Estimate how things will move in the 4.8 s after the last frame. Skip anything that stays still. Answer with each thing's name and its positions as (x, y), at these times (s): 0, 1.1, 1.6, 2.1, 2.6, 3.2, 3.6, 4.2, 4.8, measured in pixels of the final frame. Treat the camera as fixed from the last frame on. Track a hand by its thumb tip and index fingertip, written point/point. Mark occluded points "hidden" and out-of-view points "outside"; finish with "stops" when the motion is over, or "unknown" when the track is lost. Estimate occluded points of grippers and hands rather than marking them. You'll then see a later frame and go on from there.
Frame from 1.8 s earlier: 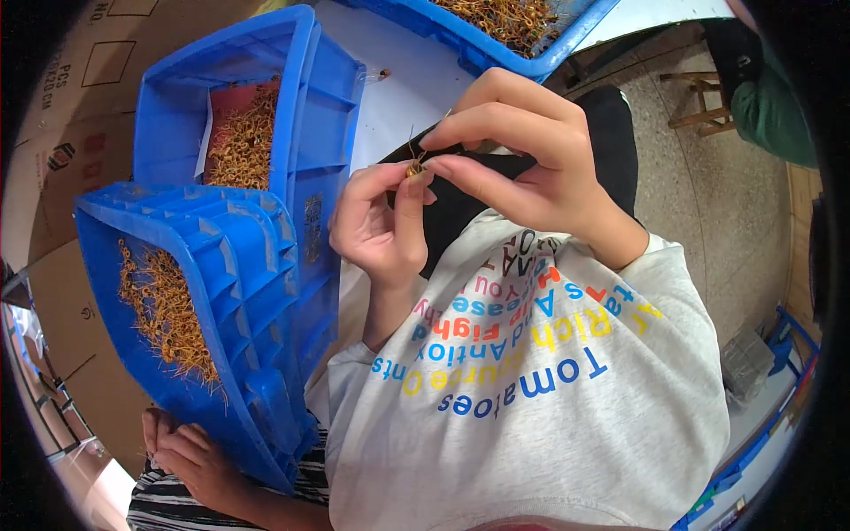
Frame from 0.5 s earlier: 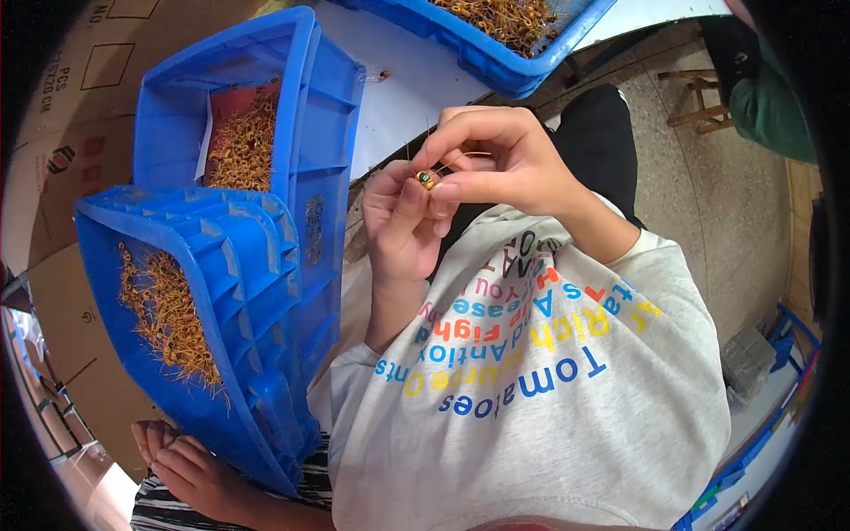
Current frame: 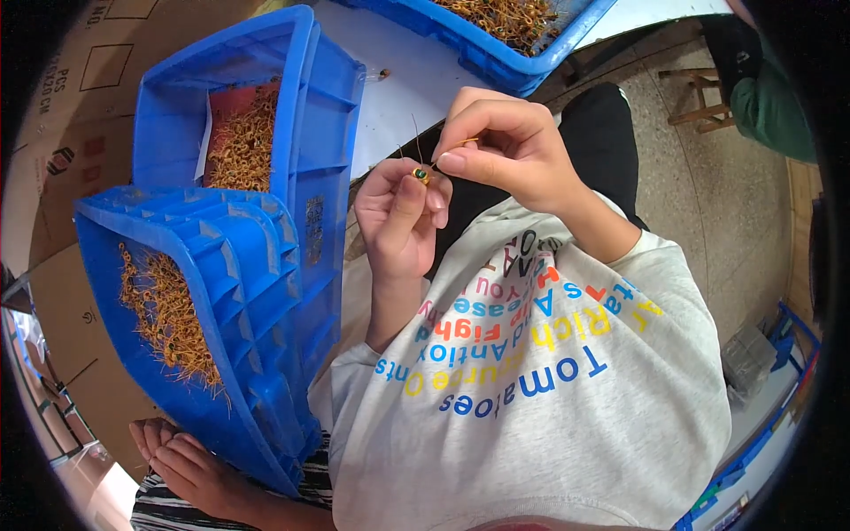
small green toroidal coil with gold wire: (420, 174) (471, 109) hidden hidden hidden hidden hidden hidden hidden
small green toroidal coil with gold wire: (385, 73) (385, 73) (385, 73) (380, 95) (376, 114) (385, 163) stops
left hand: (408, 185)/(419, 169) (447, 197)/(467, 181) (496, 213)/(490, 202) (487, 218)/(484, 205) (436, 181)/(445, 171) (386, 173)/(402, 159) (381, 178)/(399, 166) (399, 190)/(414, 186) (387, 179)/(397, 171)
right hand: (446, 171)/(444, 161) (499, 99)/(501, 84) (459, 46)/(446, 31) (394, 80)/(394, 74) (393, 122)/(392, 122) (394, 147)/(386, 150) (393, 145)/(388, 154) (384, 149)/(383, 157) (413, 131)/(406, 133)

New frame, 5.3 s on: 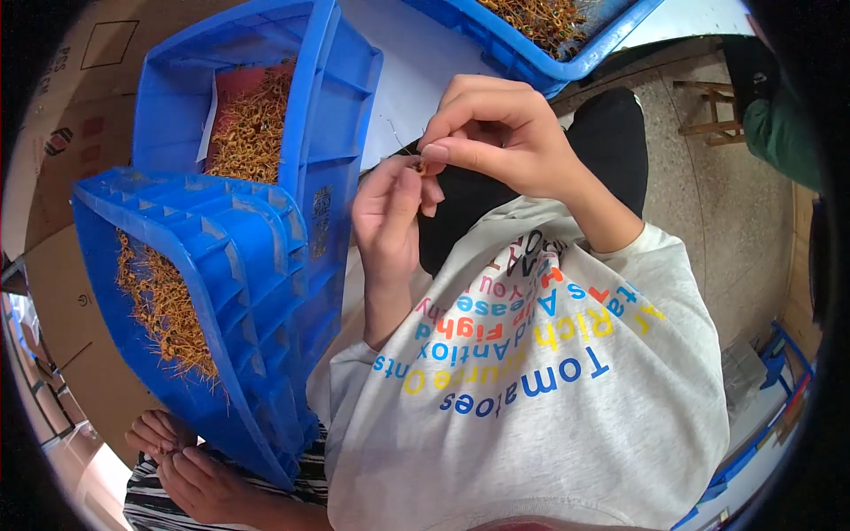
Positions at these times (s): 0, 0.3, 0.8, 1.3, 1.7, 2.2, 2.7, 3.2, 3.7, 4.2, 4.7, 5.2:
small green toroidal coil with gold wire: (418, 167) (415, 170) (412, 175) (412, 179) (425, 169) (422, 172) (427, 193) (447, 189) (460, 200) (437, 210) (444, 210) (451, 207)
left hand: (411, 175)/(424, 161) (407, 177)/(421, 165) (407, 183)/(408, 174) (411, 186)/(407, 179) (420, 181)/(419, 170) (415, 185)/(417, 173) (424, 203)/(419, 192) (441, 203)/(434, 196) (450, 210)/(446, 198) (436, 214)/(433, 202) (436, 218)/(437, 199) (442, 218)/(447, 186)
right hand: (433, 155)/(430, 150) (439, 154)/(438, 151) (450, 172)/(447, 173) (439, 172)/(442, 171) (444, 160)/(445, 162) (448, 186)/(447, 180) (455, 185)/(446, 163) (459, 171)/(460, 174) (455, 187)/(459, 188) (462, 149)/(459, 151) (461, 175)/(464, 180) (453, 178)/(456, 183)

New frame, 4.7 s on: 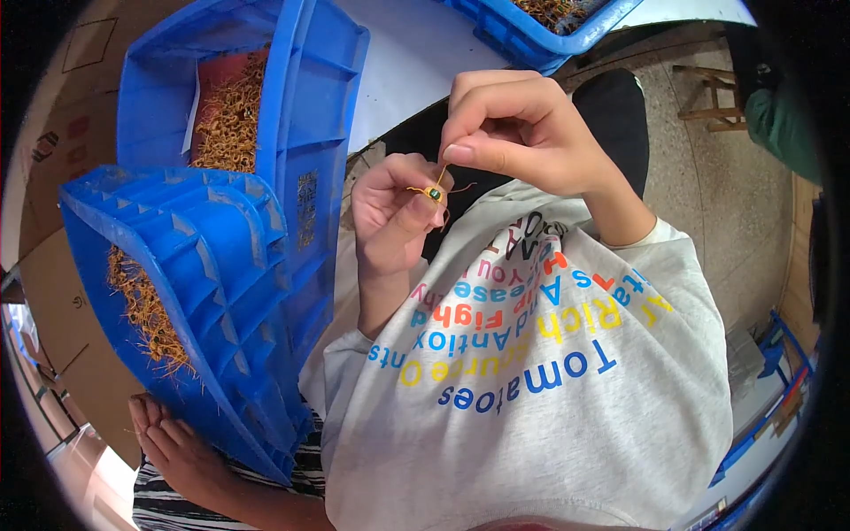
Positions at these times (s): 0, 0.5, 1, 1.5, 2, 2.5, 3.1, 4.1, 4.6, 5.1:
small green toroidal coil with gold wire: (434, 194) (441, 190) (414, 180) (422, 166) (423, 166) (419, 174) (403, 163) (388, 164) (422, 167) (442, 163)
left hand: (427, 202)/(427, 182) (433, 201)/(438, 168) (412, 192)/(405, 164) (418, 183)/(410, 159) (415, 179)/(418, 149) (398, 183)/(416, 158) (395, 178)/(412, 156) (382, 175)/(392, 153) (411, 179)/(422, 159) (434, 175)/(442, 154)
right hand: (452, 156)/(455, 161) (443, 159)/(447, 164) (457, 165)/(438, 152) (424, 184)/(416, 161) (431, 180)/(419, 162) (428, 182)/(415, 167) (439, 215)/(415, 154) (448, 177)/(444, 166) (437, 150)/(435, 148) (444, 167)/(445, 163)

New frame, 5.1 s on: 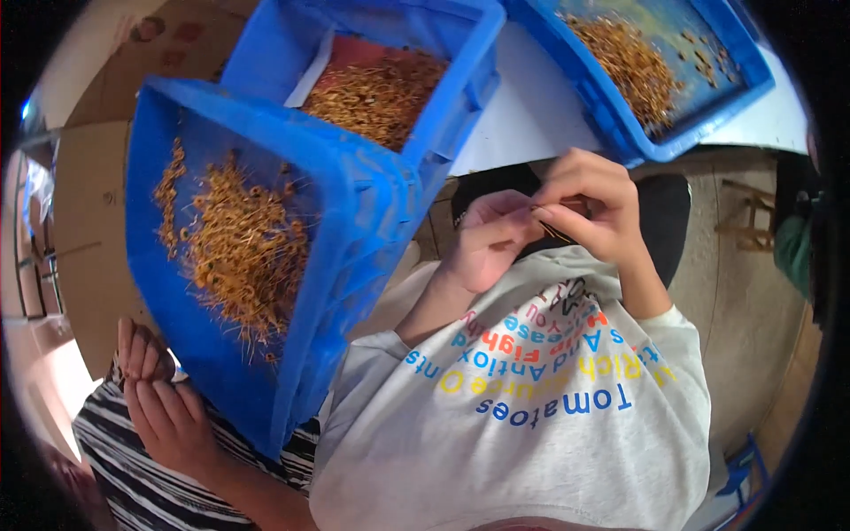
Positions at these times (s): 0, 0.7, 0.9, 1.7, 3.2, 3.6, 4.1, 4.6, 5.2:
left hand: (519, 217)/(532, 203) (511, 219)/(522, 207) (508, 220)/(522, 210) (504, 218)/(524, 210) (551, 232)/(566, 236) (547, 235)/(561, 239) (544, 235)/(557, 239) (540, 229)/(553, 232) (524, 203)/(543, 204)
right hand: (540, 213)/(542, 210) (531, 206)/(533, 206) (535, 209)/(538, 206) (543, 211)/(545, 206) (360, 69)/(357, 68) (358, 71)/(359, 65) (365, 76)/(364, 73) (363, 51)/(369, 47) (430, 42)/(428, 49)

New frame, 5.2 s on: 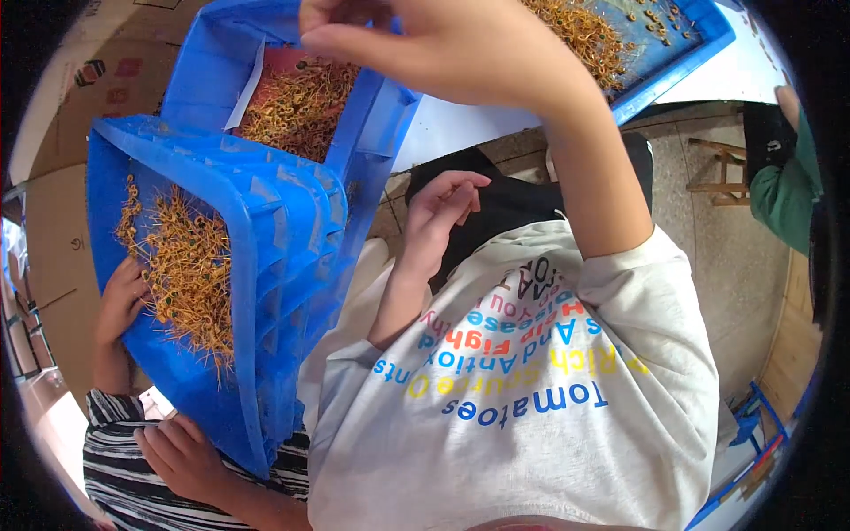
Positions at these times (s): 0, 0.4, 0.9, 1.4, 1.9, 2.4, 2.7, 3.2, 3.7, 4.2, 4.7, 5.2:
small green toroidal coil with gold wire: (303, 64) (427, 182) (453, 202) (457, 193) (442, 186) (425, 180) (422, 192) (437, 193) (439, 189) (442, 189) (434, 189) (444, 193)
left hand: (468, 187)/(489, 184) (422, 199)/(474, 196) (439, 206)/(469, 202) (449, 199)/(465, 184) (442, 191)/(457, 184) (413, 183)/(429, 175) (415, 198)/(439, 203) (422, 196)/(456, 196) (423, 193)/(460, 190) (434, 194)/(450, 181) (419, 194)/(449, 185) (425, 195)/(457, 185)
right hand: (333, 45)/(334, 52) (469, 159)/(470, 163) (478, 166)/(482, 168) (485, 163)/(486, 157) (462, 159)/(467, 156) (462, 192)/(464, 189) (467, 171)/(466, 169) (461, 175)/(456, 176) (464, 170)/(455, 169) (466, 163)/(463, 161) (465, 164)/(463, 159) (462, 164)/(453, 162)

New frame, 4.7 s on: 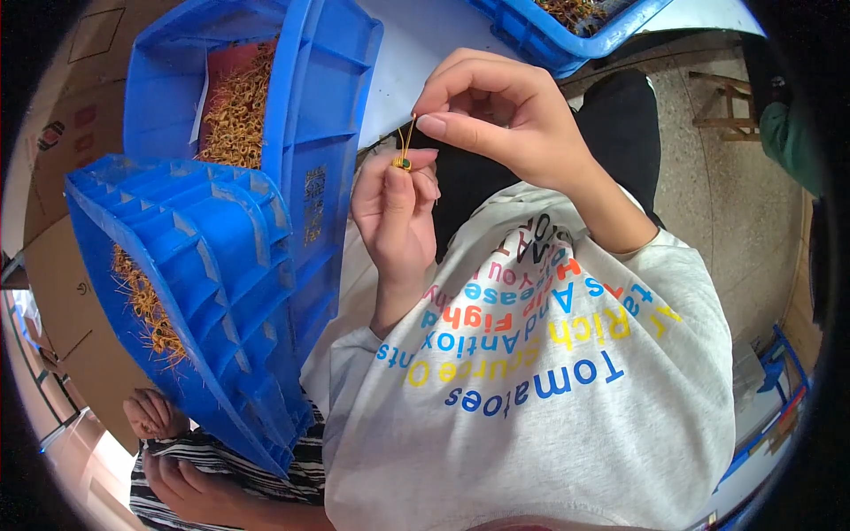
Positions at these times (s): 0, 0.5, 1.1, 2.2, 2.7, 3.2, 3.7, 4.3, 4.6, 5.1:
left hand: (387, 172)/(421, 155) (394, 172)/(430, 154) (394, 175)/(419, 162) (384, 174)/(426, 168) (390, 167)/(413, 180) (398, 168)/(421, 177) (391, 167)/(423, 175) (392, 168)/(433, 160) (388, 163)/(422, 154) (384, 160)/(411, 170)
right hand: (433, 129)/(430, 124) (427, 130)/(416, 129) (425, 149)/(421, 148) (424, 150)/(424, 150) (423, 150)/(421, 151) (432, 146)/(430, 150) (434, 145)/(430, 150) (432, 128)/(431, 121) (434, 132)/(432, 126) (426, 149)/(432, 146)

